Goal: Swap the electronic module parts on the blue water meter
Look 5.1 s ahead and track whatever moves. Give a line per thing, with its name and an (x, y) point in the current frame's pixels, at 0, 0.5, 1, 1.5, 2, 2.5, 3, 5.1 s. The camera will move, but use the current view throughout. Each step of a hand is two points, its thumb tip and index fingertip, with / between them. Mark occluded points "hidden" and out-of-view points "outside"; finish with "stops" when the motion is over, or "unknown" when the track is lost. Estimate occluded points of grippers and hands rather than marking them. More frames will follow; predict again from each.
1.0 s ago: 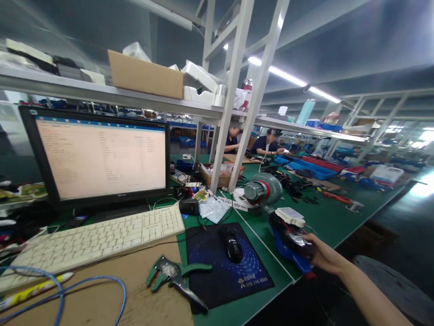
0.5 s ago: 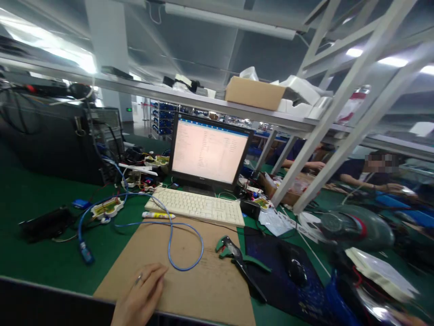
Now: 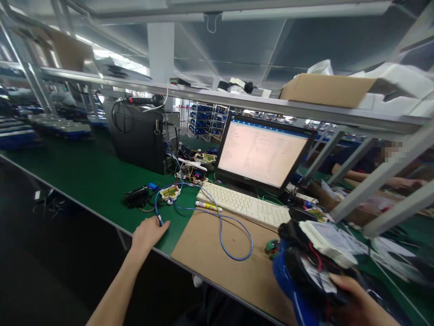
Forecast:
blue water meter: (309, 281) (214, 254) (212, 256) (215, 255) (214, 253) stops
blue cable with probe plug: (159, 219) (163, 211) (199, 196) (213, 195) (216, 194) (220, 196) (220, 197) (219, 201)
white electronic module with wired battery: (327, 243) (226, 217) (224, 218) (226, 219) (221, 217) stops
black plastic module housing: (293, 234) (209, 219) (207, 221) stops
black computer mouse: (372, 299) (372, 299) (372, 299) (372, 299) (372, 299) (372, 299) (372, 299) (361, 284)
left hand: (167, 222)/(158, 229) (168, 212)/(165, 213) (201, 203)/(197, 194) (212, 201)/(207, 190) (215, 202)/(212, 192) (218, 204)/(215, 192) (217, 204)/(215, 192) (214, 209)/(212, 197)
right hand: (310, 270)/(305, 262) (223, 241)/(225, 242) (227, 248)/(221, 247) (234, 238)/(230, 203) (216, 235)/(223, 205) (216, 237)/(224, 205) (216, 237)/(223, 205) (350, 278)/(353, 267)

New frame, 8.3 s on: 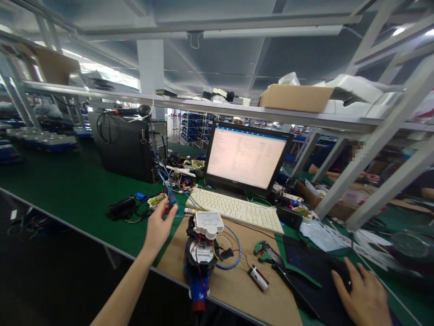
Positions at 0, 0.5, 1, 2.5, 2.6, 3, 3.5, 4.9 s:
blue water meter: (200, 258) (200, 258) (201, 259) (214, 240) (214, 240) (214, 240) (214, 240) (202, 255)
blue cable with probe plug: (172, 198) (148, 233) stops
white electronic module with wired battery: (209, 223) (209, 223) hidden (265, 212) (265, 212) (264, 214) (264, 217) (256, 226)
black plastic module housing: (193, 226) (193, 226) (201, 226) (206, 222) (206, 222) (206, 222) (206, 222) (200, 226)
black computer mouse: (343, 274) (354, 288) stops
left hand: (176, 207)/(172, 199) (175, 237)/(167, 222) (192, 244)/(189, 228) (199, 242)/(198, 223) (204, 242)/(206, 223) (249, 245)/(253, 241) (253, 246)/(254, 239) (193, 250)/(190, 245)
right hand: (336, 273)/(346, 258) (220, 244)/(224, 211) unknown

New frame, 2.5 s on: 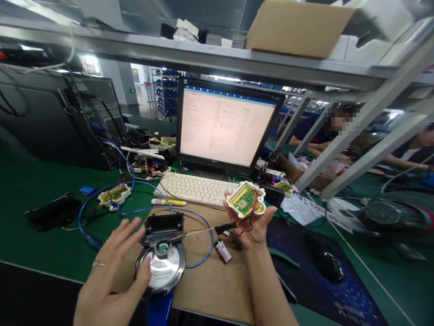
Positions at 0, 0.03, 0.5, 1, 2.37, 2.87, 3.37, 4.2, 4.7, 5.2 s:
blue water meter: (161, 268) (161, 268) (161, 268) (161, 268) (161, 272) (160, 271) (155, 271) (144, 262) (143, 275) (131, 282)
white electronic module with wired battery: (245, 200) (246, 200) (245, 206) (246, 209) (235, 218) (228, 225) stops
black plastic module housing: (164, 225) (164, 225) (164, 225) (164, 225) (166, 224) (169, 223) (183, 217) (189, 247) (185, 258) (206, 231)
green and black pliers: (278, 261) (278, 261) (278, 261) (278, 261) (278, 261) (278, 261) (278, 261) (266, 248) (224, 281) (236, 299)
left hand: (153, 259)/(150, 233) (158, 260)/(160, 234) (223, 250)/(228, 244) (227, 257)/(229, 246) (149, 266)/(151, 252) (154, 264)/(158, 246) (135, 251)/(146, 237) (155, 273)/(138, 227) (152, 284)/(133, 228) (145, 288)/(118, 227)
right hand: (276, 208)/(245, 187) (276, 208)/(245, 187) (279, 217)/(244, 188) (278, 225)/(238, 190) (247, 204)/(227, 206) (201, 257)/(194, 252) unknown

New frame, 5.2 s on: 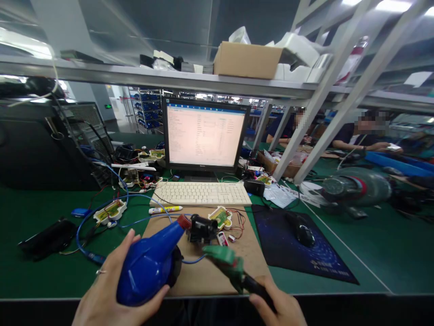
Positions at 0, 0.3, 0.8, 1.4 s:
blue water meter: (151, 267) (147, 258) (171, 258) (158, 260)
green and black pliers: (235, 270) (284, 240) (275, 240) (275, 240)
left hand: (161, 277)/(130, 230) (136, 250)/(131, 243) (146, 253)/(163, 242) (100, 244)/(107, 229)
right hand: (261, 287)/(256, 283) (301, 259)/(305, 256) (160, 298)/(185, 230) (152, 278)/(165, 235)

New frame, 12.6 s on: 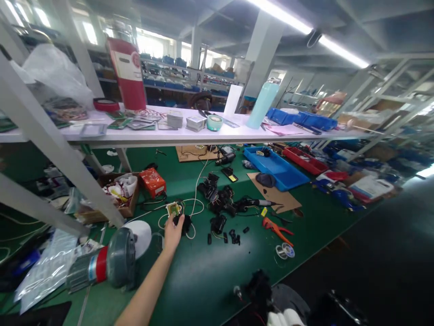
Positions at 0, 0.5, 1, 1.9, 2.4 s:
white electronic module with black housing: (178, 216) (177, 219) (176, 273) outside hidden
bunch of wired modules and black housings: hidden hidden (264, 215) (184, 211) (189, 222)
left hand: (183, 216)/(179, 215) (175, 207)/(177, 215) (165, 254)/(168, 265) outside unknown

